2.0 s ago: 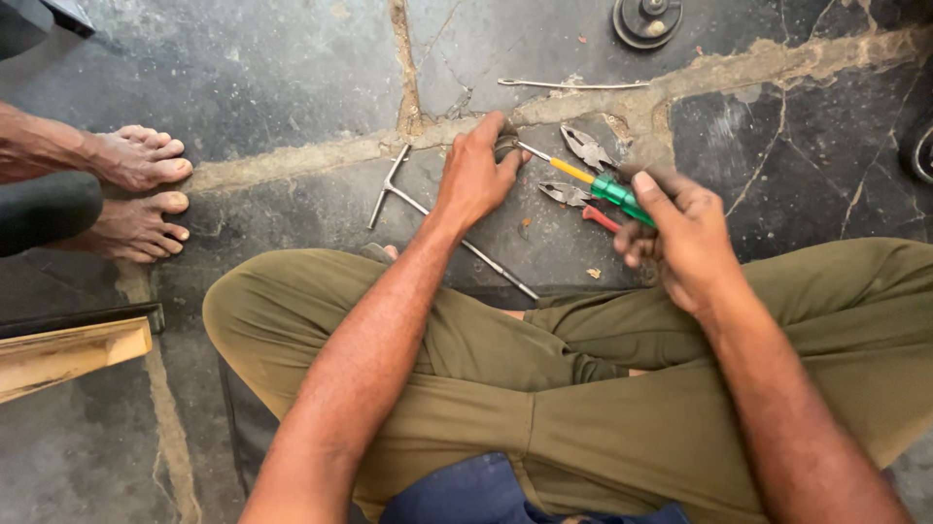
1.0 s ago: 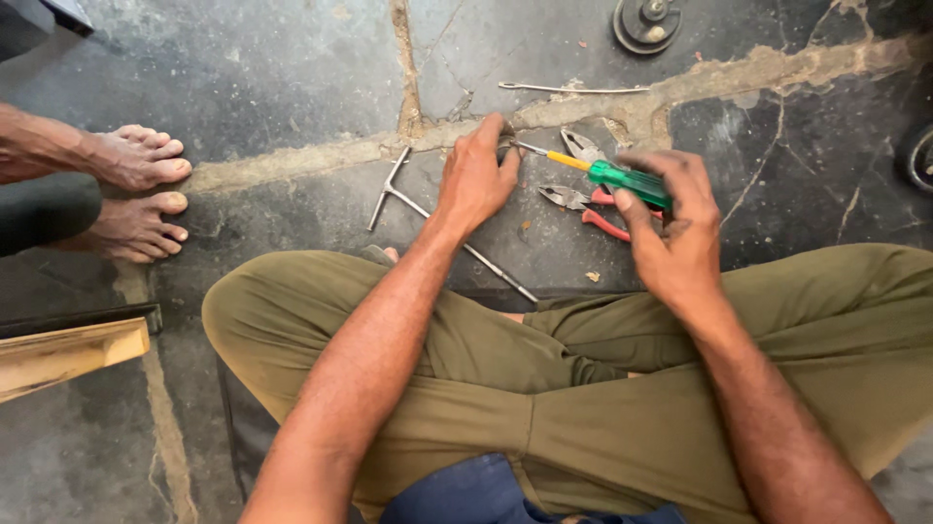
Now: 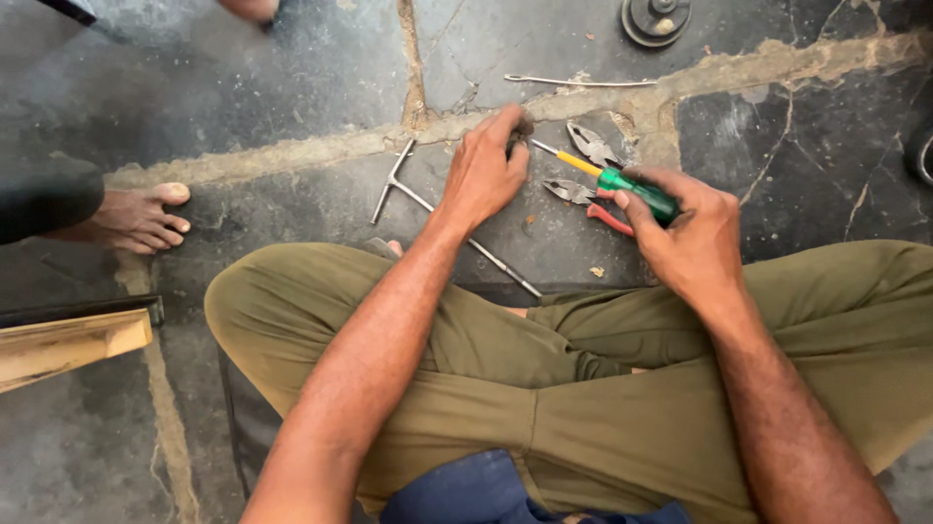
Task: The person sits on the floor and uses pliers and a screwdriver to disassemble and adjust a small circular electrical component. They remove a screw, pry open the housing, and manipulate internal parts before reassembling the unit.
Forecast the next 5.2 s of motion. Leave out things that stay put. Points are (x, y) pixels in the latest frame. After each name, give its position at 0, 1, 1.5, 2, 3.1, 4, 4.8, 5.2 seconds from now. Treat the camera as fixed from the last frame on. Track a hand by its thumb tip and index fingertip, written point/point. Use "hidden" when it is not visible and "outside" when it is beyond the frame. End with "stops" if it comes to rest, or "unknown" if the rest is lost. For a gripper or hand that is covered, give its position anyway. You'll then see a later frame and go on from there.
green and yellow screwdriver: (609, 179) (585, 231) (585, 231) (585, 231) (620, 181) (585, 211) stops
small dark circular electrical component: (516, 137) (563, 184) (532, 139) (512, 138) (502, 127) (513, 132) (516, 138) (520, 140)
left hand: (517, 142)/(522, 122) (579, 199)/(576, 172) (530, 154)/(528, 108) (515, 153)/(521, 106) (517, 134)/(505, 115) (521, 154)/(505, 124) (524, 157)/(518, 121) (517, 160)/(519, 123)
right hand: (623, 192)/(632, 168) (578, 190)/(591, 191) outside (908, 143)/outside (612, 197)/(618, 167) (593, 197)/(580, 207) (594, 210)/(570, 178) (565, 223)/(556, 177)

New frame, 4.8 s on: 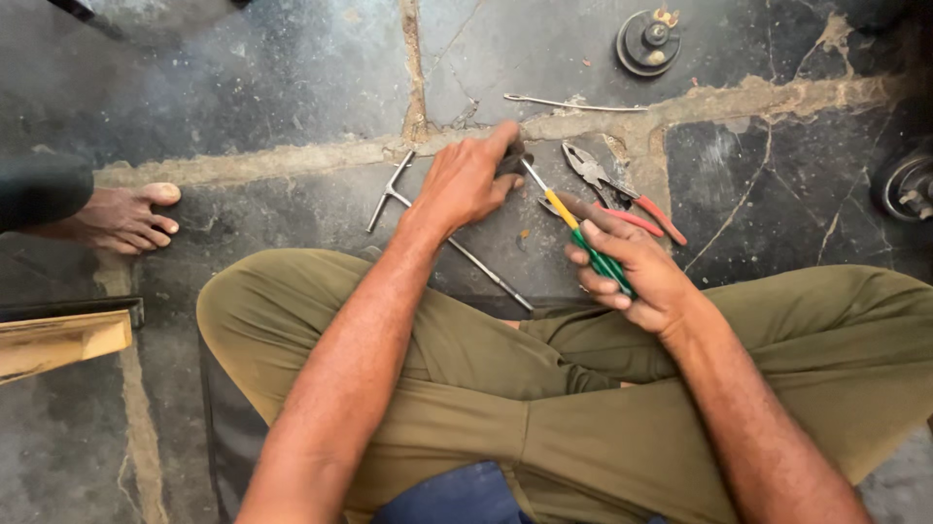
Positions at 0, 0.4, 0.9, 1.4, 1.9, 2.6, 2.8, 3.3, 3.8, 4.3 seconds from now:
green and yellow screwdriver: (579, 236) (574, 233) (572, 246) (566, 220) (569, 241) (569, 247) (564, 239) (565, 239) (554, 220) (569, 240)
right hand: (586, 230)/(562, 200) (558, 243)/(551, 198) (580, 230)/(555, 208) (566, 253)/(557, 211) (571, 240)/(554, 216) (577, 236)/(553, 206) (556, 250)/(549, 206) (557, 244)/(562, 190) (556, 247)/(554, 198) (573, 235)/(560, 230)

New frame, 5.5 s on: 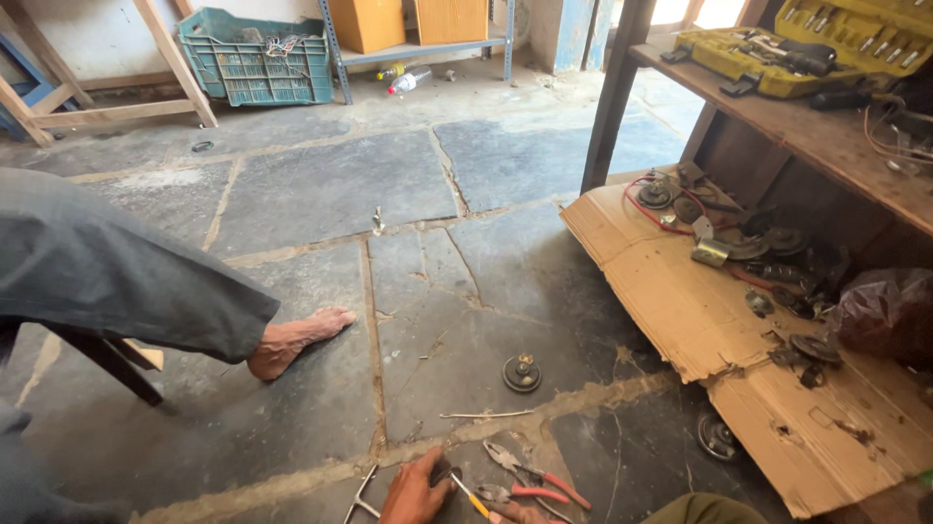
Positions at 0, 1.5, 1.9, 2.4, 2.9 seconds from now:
green and yellow screwdriver: (485, 511) outside outside (477, 510) (475, 492)
small dark circular electrical component: (440, 473) (436, 505) stops
left hand: (451, 484)/(440, 453) (447, 516)/(435, 484) (445, 514)/(435, 492) (445, 507)/(434, 485) (447, 505)/(436, 487)
right hand: (497, 516)/(488, 486) (522, 521)/(507, 522) outside/(500, 523) (489, 512)/(496, 489) (493, 507)/(488, 491)

